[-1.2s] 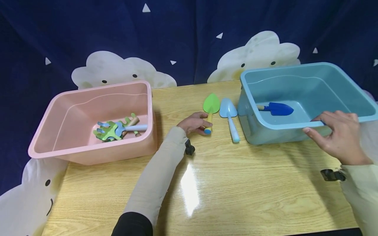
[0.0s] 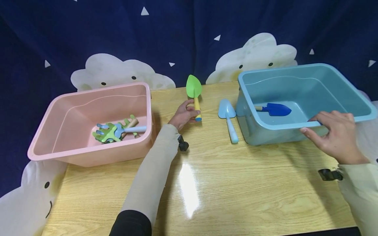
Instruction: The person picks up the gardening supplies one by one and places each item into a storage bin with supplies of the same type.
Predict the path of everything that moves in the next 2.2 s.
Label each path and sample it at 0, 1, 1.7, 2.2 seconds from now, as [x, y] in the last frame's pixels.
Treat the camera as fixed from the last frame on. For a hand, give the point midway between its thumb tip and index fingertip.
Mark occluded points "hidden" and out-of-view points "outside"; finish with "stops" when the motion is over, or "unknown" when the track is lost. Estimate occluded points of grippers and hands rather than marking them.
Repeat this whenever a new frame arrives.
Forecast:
green trowel with yellow handle: [196, 95] [206, 78] [220, 59] [249, 46]
left hand: [199, 106] [208, 93] [217, 77] [236, 69]

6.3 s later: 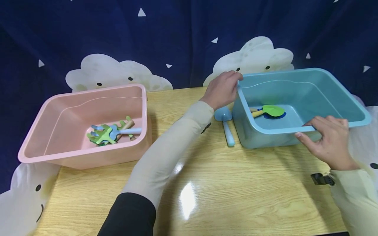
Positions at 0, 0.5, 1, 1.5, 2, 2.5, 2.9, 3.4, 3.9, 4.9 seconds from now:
light blue trowel: [225, 121] [225, 121] [225, 121] [225, 121] [224, 120] [224, 119] [225, 120] [225, 120] [224, 120] [214, 112]
left hand: [241, 82] [227, 95] [223, 115] [229, 127] [228, 130] [227, 128] [229, 124] [231, 125] [229, 125] [218, 120]

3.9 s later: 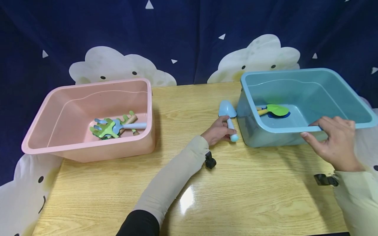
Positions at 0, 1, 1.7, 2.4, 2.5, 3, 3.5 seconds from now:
light blue trowel: [229, 118] [219, 109] [216, 100] [206, 88] [207, 84] [209, 67] [220, 46]
left hand: [234, 124] [222, 118] [220, 109] [209, 99] [209, 95] [210, 80] [218, 62]

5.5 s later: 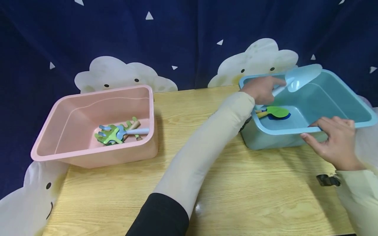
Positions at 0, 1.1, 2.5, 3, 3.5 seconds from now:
light blue trowel: [288, 85] [291, 97] [282, 127] stops
left hand: [280, 91] [276, 104] [255, 99] [230, 131] [212, 140]

